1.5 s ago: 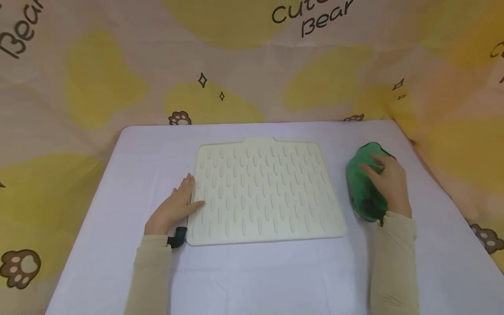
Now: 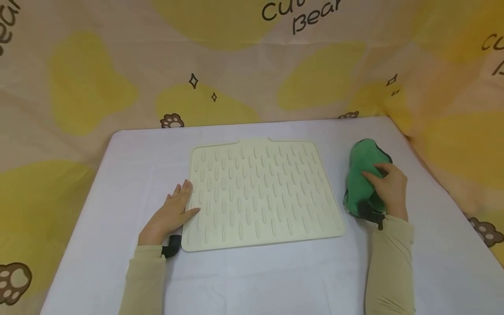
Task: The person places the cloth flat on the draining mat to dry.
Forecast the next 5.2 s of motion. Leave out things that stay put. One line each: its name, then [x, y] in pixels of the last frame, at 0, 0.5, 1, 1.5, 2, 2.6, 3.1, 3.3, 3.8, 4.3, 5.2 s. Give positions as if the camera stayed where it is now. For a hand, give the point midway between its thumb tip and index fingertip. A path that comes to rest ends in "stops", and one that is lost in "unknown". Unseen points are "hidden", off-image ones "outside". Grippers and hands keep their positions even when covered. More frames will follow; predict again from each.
green cloth with black trim: [366, 178] [355, 175] [349, 174] [344, 172] [337, 171] [321, 171] [295, 162] [288, 164] [280, 169] [270, 174] [255, 192]
right hand: [367, 169] [361, 163] [355, 162] [351, 161] [344, 161] [326, 157] [305, 145] [297, 148] [286, 153] [276, 156] [255, 181]

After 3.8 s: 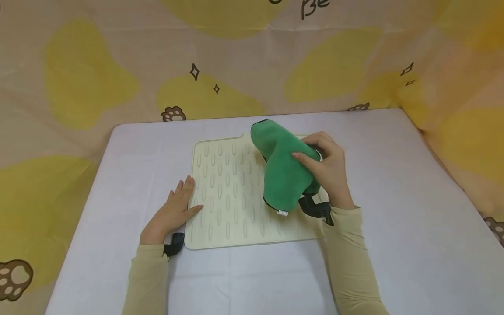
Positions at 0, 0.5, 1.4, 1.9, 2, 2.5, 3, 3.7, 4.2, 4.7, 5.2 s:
green cloth with black trim: [286, 167] [275, 172] [260, 189] [260, 190] [260, 190] [259, 189] [259, 189] [259, 189] [257, 188] [262, 188] [262, 188]
right hand: [293, 149] [282, 153] [259, 178] [259, 179] [261, 177] [271, 167] [267, 156] [256, 161] [257, 163] [274, 158] [284, 156]

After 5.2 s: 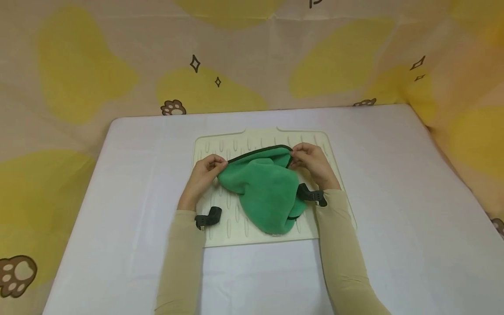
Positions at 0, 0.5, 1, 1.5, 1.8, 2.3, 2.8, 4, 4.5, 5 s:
green cloth with black trim: [265, 186] [265, 186] [263, 186] [265, 185] [268, 184] [274, 183] [266, 180] [244, 185] [254, 181] [259, 182]
left hand: [224, 165] [227, 168] [225, 165] [224, 167] [226, 170] [225, 172] [211, 160] [183, 161] [198, 163] [205, 164]
right hand: [288, 153] [284, 155] [277, 162] [295, 151] [301, 150] [313, 146] [306, 150] [286, 160] [304, 153] [305, 151]

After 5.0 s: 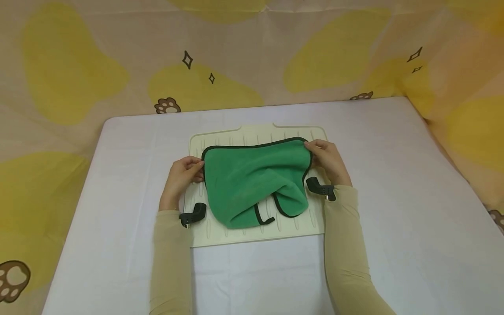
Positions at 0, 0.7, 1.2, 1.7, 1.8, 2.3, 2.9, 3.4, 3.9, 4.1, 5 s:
left hand: [201, 163] [203, 161] [199, 145] [201, 150] [203, 152] [204, 165] [205, 178] [208, 187] [210, 189] [208, 187] [198, 191]
right hand: [301, 147] [300, 146] [300, 134] [298, 137] [299, 138] [301, 153] [303, 175] [304, 186] [306, 190] [307, 189] [315, 180]

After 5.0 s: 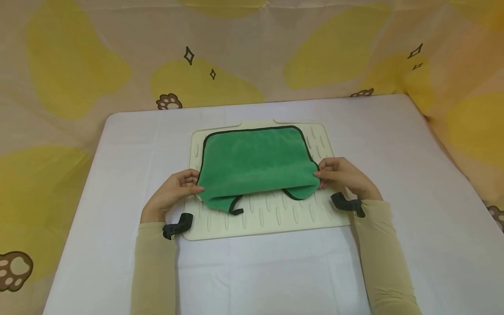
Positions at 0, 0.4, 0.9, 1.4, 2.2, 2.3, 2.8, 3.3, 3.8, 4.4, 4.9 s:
green cloth with black trim: [257, 165] [258, 165] [258, 165] [258, 167] [259, 168] [258, 168] [259, 170] [258, 175] [258, 178] stops
left hand: [199, 187] [202, 196] [199, 195] [194, 194] [207, 205] [207, 206] [204, 209] [200, 213] [198, 216] stops
right hand: [316, 176] [309, 188] [312, 185] [317, 183] [313, 199] [312, 199] [318, 201] [321, 205] [321, 210] [324, 209] [319, 202]

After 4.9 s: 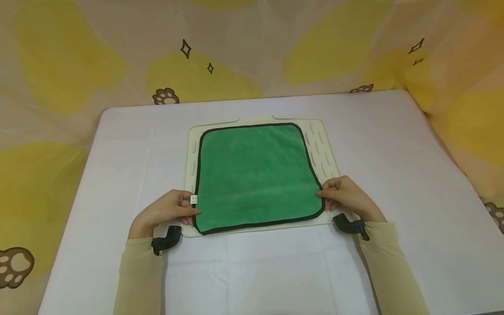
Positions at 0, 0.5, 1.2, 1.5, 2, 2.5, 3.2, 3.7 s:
left hand: [192, 212] [196, 183] [200, 153] [198, 147] [198, 154] [196, 193] [191, 210] [192, 216]
right hand: [318, 199] [309, 173] [297, 138] [298, 131] [299, 135] [304, 165] [316, 194] [320, 203]

